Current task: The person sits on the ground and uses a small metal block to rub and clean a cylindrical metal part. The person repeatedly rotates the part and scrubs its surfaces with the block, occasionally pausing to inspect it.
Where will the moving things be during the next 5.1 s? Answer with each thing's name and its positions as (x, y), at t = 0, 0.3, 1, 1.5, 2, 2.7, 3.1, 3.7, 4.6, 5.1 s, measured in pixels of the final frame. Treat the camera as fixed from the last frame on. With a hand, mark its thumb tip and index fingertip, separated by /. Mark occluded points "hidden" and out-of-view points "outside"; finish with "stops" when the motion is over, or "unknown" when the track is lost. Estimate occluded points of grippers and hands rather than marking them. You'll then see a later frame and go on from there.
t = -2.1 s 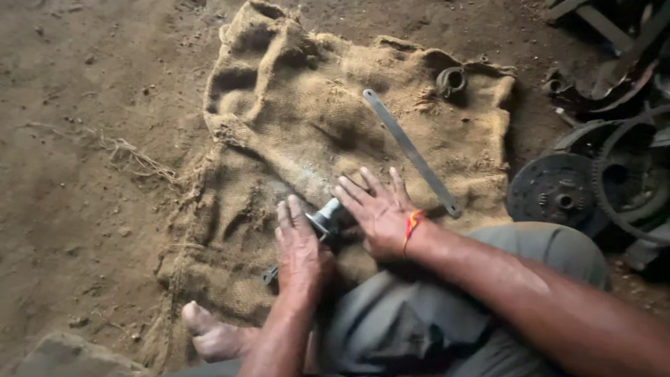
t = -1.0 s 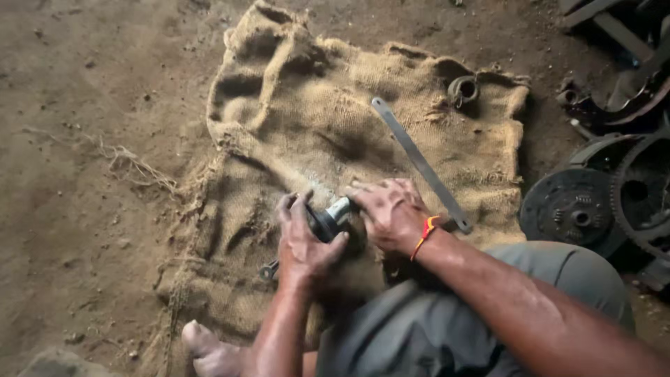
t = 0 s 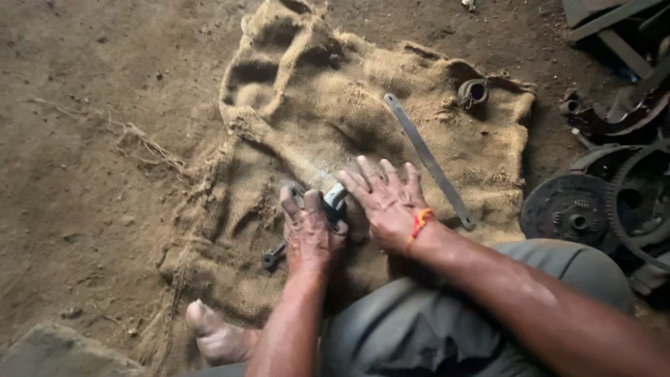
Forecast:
small dark abrasive block: hidden hidden hidden (385, 152) (368, 164) (342, 181) (346, 193) (335, 194) hidden hidden
left hand: (340, 220)/(316, 189) (341, 220)/(316, 191) (339, 227)/(316, 194) (337, 226)/(310, 185) (336, 219)/(296, 183) (338, 217)/(293, 175) (330, 209)/(291, 174) (331, 212)/(288, 171) (326, 203)/(295, 173) (337, 227)/(306, 171)
right hand: (373, 215)/(344, 169) (368, 214)/(341, 168) (368, 217)/(344, 171) (394, 160)/(385, 148) (346, 216)/(330, 189) (347, 223)/(323, 193) (355, 236)/(323, 198) (361, 240)/(324, 202) (345, 227)/(320, 183) (345, 205)/(317, 176)

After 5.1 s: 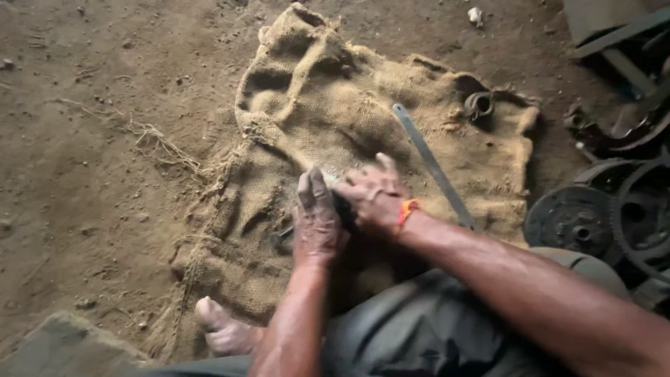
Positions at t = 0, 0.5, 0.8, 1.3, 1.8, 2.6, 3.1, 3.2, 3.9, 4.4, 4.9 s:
cylindrical metal part with flange and lever: (337, 205) (336, 203) (335, 203) (334, 205) (330, 201) (337, 205) (349, 197) (352, 194) (348, 200) (343, 197) (332, 193)
small dark abrasive block: hidden (370, 178) (379, 166) hidden hidden hidden hidden hidden hidden (407, 129) (397, 137)
left hand: (340, 227)/(312, 172) (350, 218)/(314, 186) (344, 218)/(314, 187) (347, 229)/(322, 192) (342, 215)/(330, 198) (344, 217)/(330, 198) (345, 213)/(335, 185) (342, 210)/(337, 187) (343, 215)/(332, 189) (351, 225)/(327, 194) (328, 199)/(315, 171)
right hand: (349, 205)/(322, 176) (368, 184)/(355, 166) (379, 172)/(368, 158) (364, 208)/(342, 183) (359, 224)/(333, 179) (358, 221)/(338, 179) (380, 226)/(354, 179) (386, 219)/(362, 172) (373, 242)/(360, 181) (405, 139)/(394, 131) (394, 140)/(382, 132)

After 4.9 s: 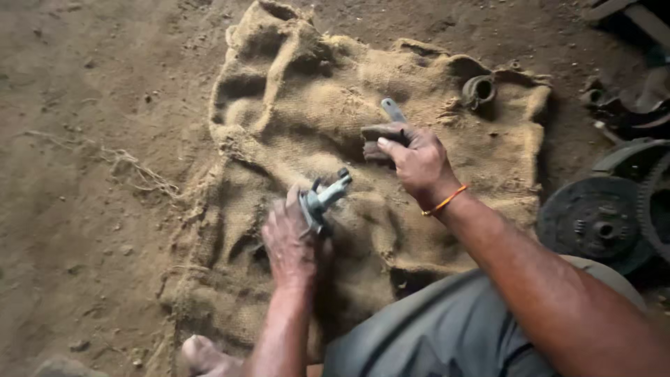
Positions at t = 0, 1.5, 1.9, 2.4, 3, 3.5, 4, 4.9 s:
cylindrical metal part with flange and lever: (316, 204) (317, 208) (314, 203) (314, 191) (313, 198) (319, 199) (321, 199) (334, 196)
small dark abrasive block: (383, 138) (331, 182) (328, 180) (346, 210) (357, 197) (332, 188) (336, 184) hidden
left hand: (313, 210)/(295, 183) (312, 213)/(306, 200) (315, 209)/(301, 195) (325, 204)/(299, 193) (318, 204)/(299, 201) (313, 203)/(305, 195) (311, 201)/(303, 189) (314, 201)/(311, 191)
right hand: (379, 142)/(366, 134) (350, 222)/(311, 175) (340, 213)/(301, 174) (363, 229)/(348, 218) (362, 190)/(350, 184) (325, 193)/(320, 178) (342, 211)/(318, 183) (371, 241)/(347, 184)

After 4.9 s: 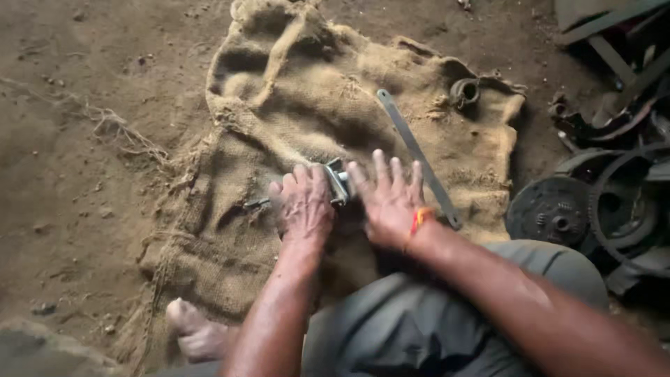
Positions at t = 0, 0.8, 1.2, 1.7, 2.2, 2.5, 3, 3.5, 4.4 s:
cylindrical metal part with flange and lever: (336, 183) (335, 191) (335, 191) (337, 185) (338, 186) (336, 186) (321, 192) (316, 191) (307, 190)
small dark abrasive block: hidden hidden (361, 188) (362, 186) (364, 183) (363, 182) (378, 138) hidden hidden
left hand: (317, 187)/(315, 177) (317, 201)/(315, 182) (324, 212)/(318, 178) (328, 204)/(320, 166) (325, 200)/(318, 177) (325, 207)/(315, 175) (309, 204)/(299, 200) (316, 202)/(295, 195) (310, 211)/(290, 197)
right hand: (369, 227)/(351, 171) (362, 234)/(351, 174) (360, 230)/(350, 168) (359, 214)/(352, 154) (361, 233)/(351, 168) (360, 234)/(352, 169) (388, 150)/(384, 143) (353, 226)/(328, 174) (353, 218)/(329, 172)

